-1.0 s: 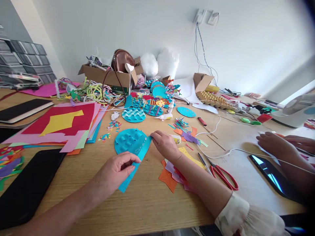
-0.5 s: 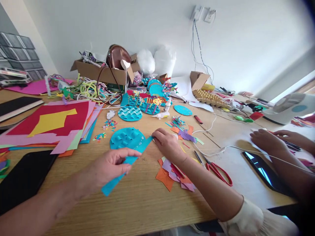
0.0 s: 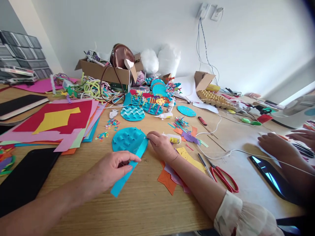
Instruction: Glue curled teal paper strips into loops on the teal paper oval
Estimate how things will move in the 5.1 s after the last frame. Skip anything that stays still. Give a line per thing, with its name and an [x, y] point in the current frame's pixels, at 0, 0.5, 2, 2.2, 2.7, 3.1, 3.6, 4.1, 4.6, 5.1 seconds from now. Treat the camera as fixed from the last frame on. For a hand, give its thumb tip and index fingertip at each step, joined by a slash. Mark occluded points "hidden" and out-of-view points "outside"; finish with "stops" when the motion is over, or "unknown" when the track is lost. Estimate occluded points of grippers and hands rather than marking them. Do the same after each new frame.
long teal paper strip: [131, 166] [129, 158] [126, 155] [126, 155] [128, 155] [136, 160] [143, 157] [151, 159] [152, 165] [152, 167]
teal paper oval with loops: [129, 142] [129, 142] [129, 142] [129, 142] [129, 142] [132, 143] [131, 143] [131, 147] [136, 155] [137, 154]
left hand: [132, 167]/[140, 163] [127, 156]/[135, 157] [125, 152]/[134, 157] [125, 152]/[134, 156] [128, 152]/[137, 156] [139, 157]/[144, 155] [144, 150]/[147, 144] [130, 126]/[136, 128] [133, 132]/[139, 133] [138, 132]/[144, 135]
right hand: [150, 139]/[145, 139] [150, 137]/[147, 138] [148, 141]/[145, 143] [148, 140]/[145, 143] [148, 139]/[144, 142] [152, 138]/[146, 134] [149, 142]/[142, 140] [151, 140]/[146, 139] [149, 139]/[142, 138] [160, 161]/[159, 162]

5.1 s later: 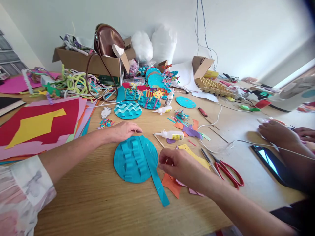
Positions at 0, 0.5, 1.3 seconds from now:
long teal paper strip: [154, 170] [151, 166] [159, 159]
right hand: [163, 165]/[161, 166] [155, 182]/[152, 175] [156, 160]/[151, 149]

